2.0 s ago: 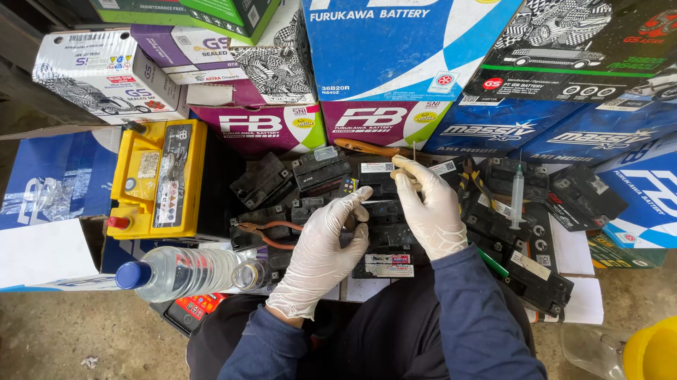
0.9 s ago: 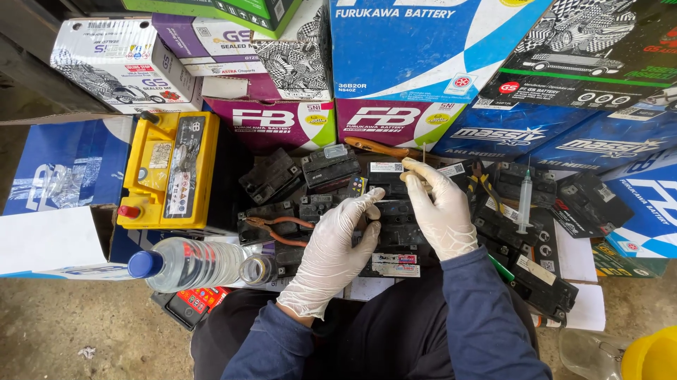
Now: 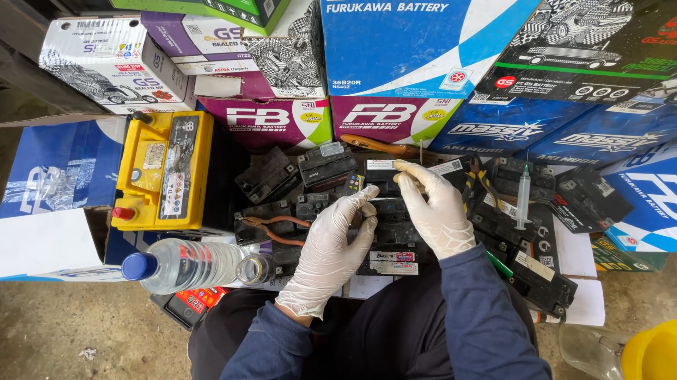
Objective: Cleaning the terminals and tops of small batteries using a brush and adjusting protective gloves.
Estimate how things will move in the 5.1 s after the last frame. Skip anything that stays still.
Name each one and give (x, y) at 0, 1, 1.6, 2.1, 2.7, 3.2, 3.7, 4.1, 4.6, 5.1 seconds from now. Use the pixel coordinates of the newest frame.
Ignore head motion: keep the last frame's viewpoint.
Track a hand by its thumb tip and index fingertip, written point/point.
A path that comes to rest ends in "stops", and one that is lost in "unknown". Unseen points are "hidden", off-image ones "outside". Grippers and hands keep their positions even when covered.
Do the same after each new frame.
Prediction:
left hand: (369, 218)/(377, 189) (371, 222)/(372, 184) (371, 221)/(373, 185) (369, 219)/(372, 188) (370, 220)/(372, 192) (373, 225)/(365, 186) (370, 224)/(366, 190) (373, 224)/(365, 190) (295, 203)/(295, 182) (303, 201)/(306, 193)
right hand: (401, 178)/(398, 166) (395, 182)/(394, 174) (394, 184)/(393, 174) stops

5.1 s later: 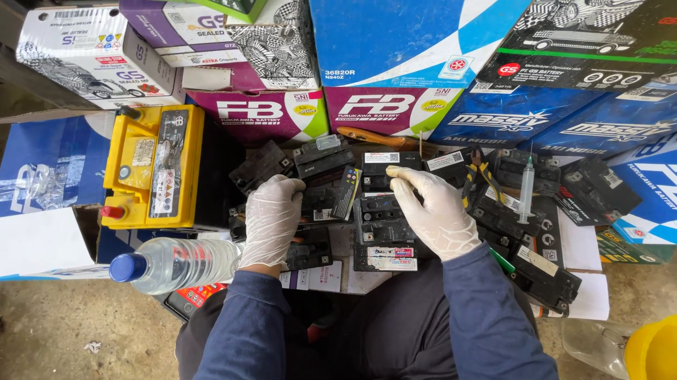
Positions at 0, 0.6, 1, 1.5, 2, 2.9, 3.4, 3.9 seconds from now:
small black rubber battery cap: hidden hidden hidden (347, 196) (352, 195) (385, 213) (386, 216) (385, 228)
left hand: (300, 196)/(303, 188) (307, 209)/(310, 199) (307, 209)/(308, 199) (343, 201)/(348, 190) (349, 199)/(353, 191) (380, 214)/(384, 211) (380, 216)/(387, 214) (379, 230)/(386, 219)

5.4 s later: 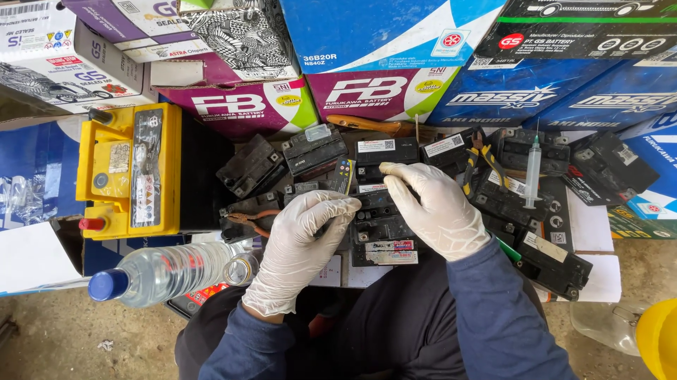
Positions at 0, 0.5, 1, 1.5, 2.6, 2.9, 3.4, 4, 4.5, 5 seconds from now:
small black rubber battery cap: (357, 210) (366, 216) (375, 214) hidden hidden hidden hidden hidden hidden hidden
left hand: (346, 210)/(357, 205) (342, 219)/(360, 217) (345, 223)/(372, 213) (347, 224)/(375, 208) (352, 223)/(373, 212) (352, 222)/(373, 213) (356, 223)/(374, 216) (372, 219)/(370, 215) (355, 224)/(376, 212) (337, 217)/(363, 202)

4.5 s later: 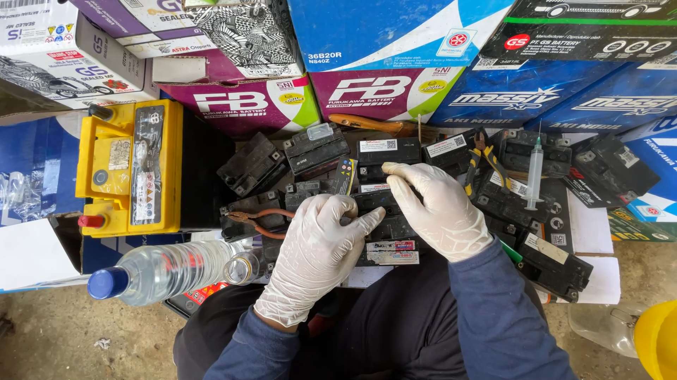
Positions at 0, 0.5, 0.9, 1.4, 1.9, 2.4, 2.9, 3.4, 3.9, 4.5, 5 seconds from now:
left hand: (357, 223)/(378, 211) (339, 216)/(365, 201) (330, 201)/(339, 182) (339, 202)/(342, 192) (309, 198)/(311, 185) (302, 212)/(304, 188) (306, 214)/(310, 176) (306, 211)/(310, 173) (304, 207)/(308, 177) (303, 207)/(305, 190) (306, 210)/(305, 191)

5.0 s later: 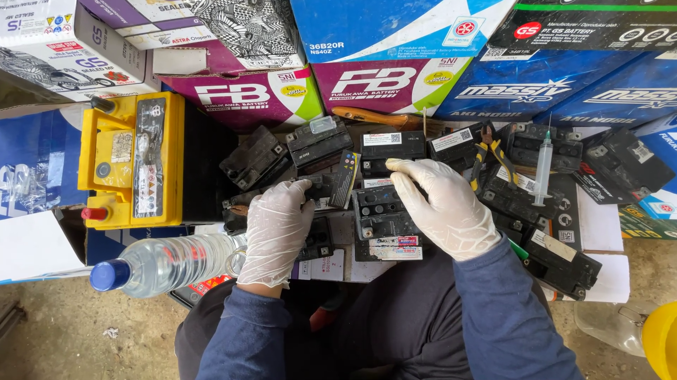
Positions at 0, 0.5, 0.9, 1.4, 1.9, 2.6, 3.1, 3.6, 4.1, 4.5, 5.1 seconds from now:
left hand: (309, 204)/(308, 185) (317, 206)/(315, 183) (315, 203)/(315, 182) (313, 200)/(315, 183) (311, 199)/(312, 180) (306, 197)/(308, 176) (301, 174)/(307, 160) (407, 200)/(410, 182) (403, 202)/(409, 192) (405, 201)/(405, 188) (391, 211)/(392, 202)
right hand: (392, 178)/(388, 169) (392, 179)/(390, 171) (392, 179)/(391, 171) (392, 178)/(390, 171) (392, 179)/(390, 169) (393, 178)/(390, 170) (394, 176)/(392, 170) (424, 161)/(402, 155) (419, 172)/(406, 157) stops

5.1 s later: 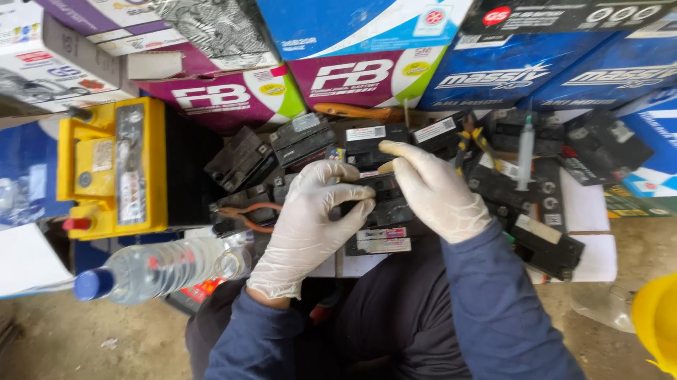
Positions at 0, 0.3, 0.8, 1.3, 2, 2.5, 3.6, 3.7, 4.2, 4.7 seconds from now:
left hand: (370, 204)/(370, 195) (376, 200)/(380, 193) (375, 200)/(379, 177) (375, 195)/(377, 170) (258, 184)/(255, 164) (296, 193)/(302, 179) (385, 208)/(389, 193) (385, 209)/(388, 193) (386, 200)/(389, 190) (389, 208)/(391, 194)
right hand: (395, 163)/(384, 147) (399, 161)/(384, 144) (398, 163)/(382, 144) (398, 164)/(383, 145) (377, 189)/(374, 151) (384, 166)/(378, 150) (403, 156)/(390, 147) (405, 153)/(391, 146) stops

